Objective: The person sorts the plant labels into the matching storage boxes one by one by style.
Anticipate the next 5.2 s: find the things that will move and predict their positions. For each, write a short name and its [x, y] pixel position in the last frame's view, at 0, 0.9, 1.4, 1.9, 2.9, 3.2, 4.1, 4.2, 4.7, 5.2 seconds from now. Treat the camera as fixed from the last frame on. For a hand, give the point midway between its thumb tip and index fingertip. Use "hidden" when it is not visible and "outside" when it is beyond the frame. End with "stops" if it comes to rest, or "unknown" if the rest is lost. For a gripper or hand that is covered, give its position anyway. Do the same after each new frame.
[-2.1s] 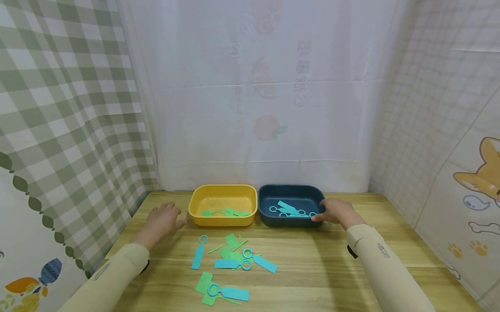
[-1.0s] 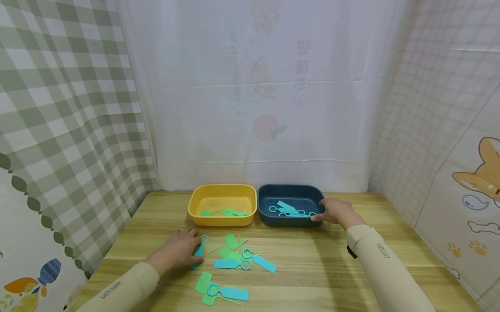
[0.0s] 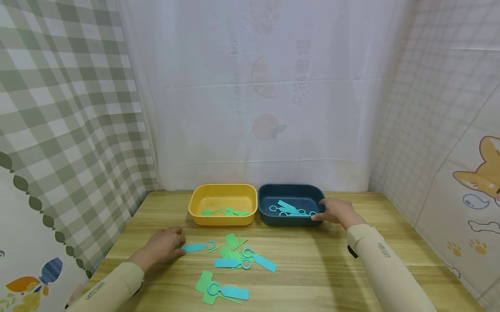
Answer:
blue ring-top plant label: [197, 247] [197, 245] [198, 248] [204, 241] [243, 216] [257, 208] [272, 213] hidden hidden hidden
left hand: [186, 253] [185, 253] [187, 250] [192, 243] [233, 220] [247, 212] [270, 207] [270, 208] [256, 209] [249, 219]

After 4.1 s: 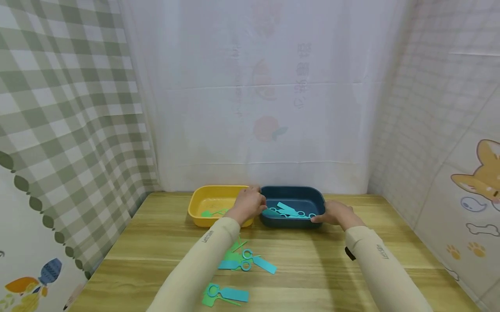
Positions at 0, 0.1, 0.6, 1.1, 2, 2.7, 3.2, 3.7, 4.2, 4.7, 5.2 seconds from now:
left hand: [270, 209] [270, 210] [256, 210] [249, 220] [231, 244] [215, 255] [211, 254] [210, 253] [210, 251] [210, 249] [213, 243]

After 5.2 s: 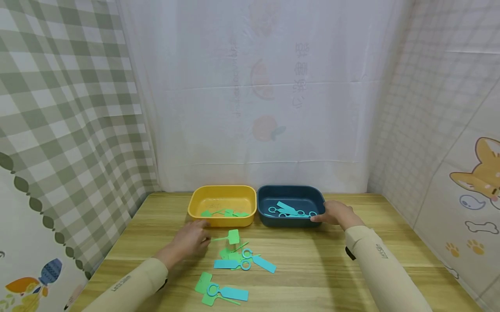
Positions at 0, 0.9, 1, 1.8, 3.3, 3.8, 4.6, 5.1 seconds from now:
green T-shaped plant label: [231, 237] [231, 213] [229, 210] [219, 199] [220, 207] stops
left hand: [212, 242] [214, 220] [212, 217] [202, 211] [209, 211] [216, 221] [222, 247] [224, 267]

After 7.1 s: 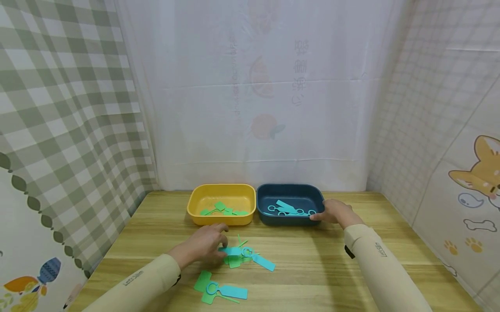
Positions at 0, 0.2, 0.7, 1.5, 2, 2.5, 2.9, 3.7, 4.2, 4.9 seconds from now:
blue ring-top plant label: [235, 251] [237, 249] [244, 245] [250, 233] [262, 212] [268, 202] [272, 201] [277, 197] [274, 209] [274, 209]
left hand: [230, 255] [232, 253] [237, 249] [243, 237] [255, 218] [262, 210] [267, 207] [273, 205] [268, 206] [260, 217]

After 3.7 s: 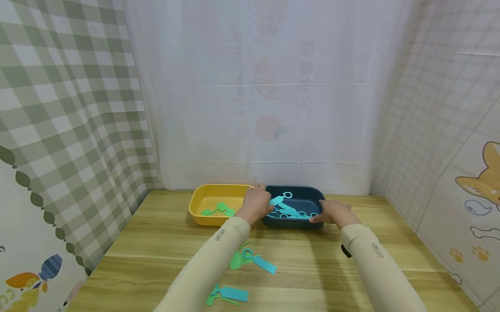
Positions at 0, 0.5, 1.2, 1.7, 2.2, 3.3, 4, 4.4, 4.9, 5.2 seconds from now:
blue ring-top plant label: [279, 199] [277, 211] stops
green T-shaped plant label: [237, 259] [237, 259] [237, 259] [237, 259] [237, 259] [237, 260] [237, 259] [238, 254] [238, 247] [238, 243]
left hand: [275, 207] [270, 207] [262, 219] [251, 239] [240, 260] [239, 266] [239, 267] [242, 259] [241, 250] [239, 246]

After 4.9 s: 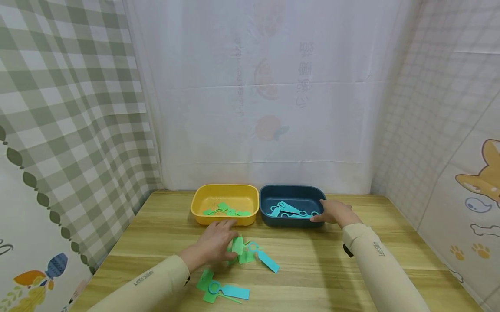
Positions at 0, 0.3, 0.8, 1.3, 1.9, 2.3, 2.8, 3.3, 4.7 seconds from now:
green T-shaped plant label: [238, 245] [238, 242] [237, 239] [235, 230] [229, 212] [224, 206] [220, 200] [221, 199] [222, 206]
left hand: [242, 249] [240, 245] [239, 242] [236, 234] [230, 216] [225, 209] [221, 205] [221, 205] [225, 206]

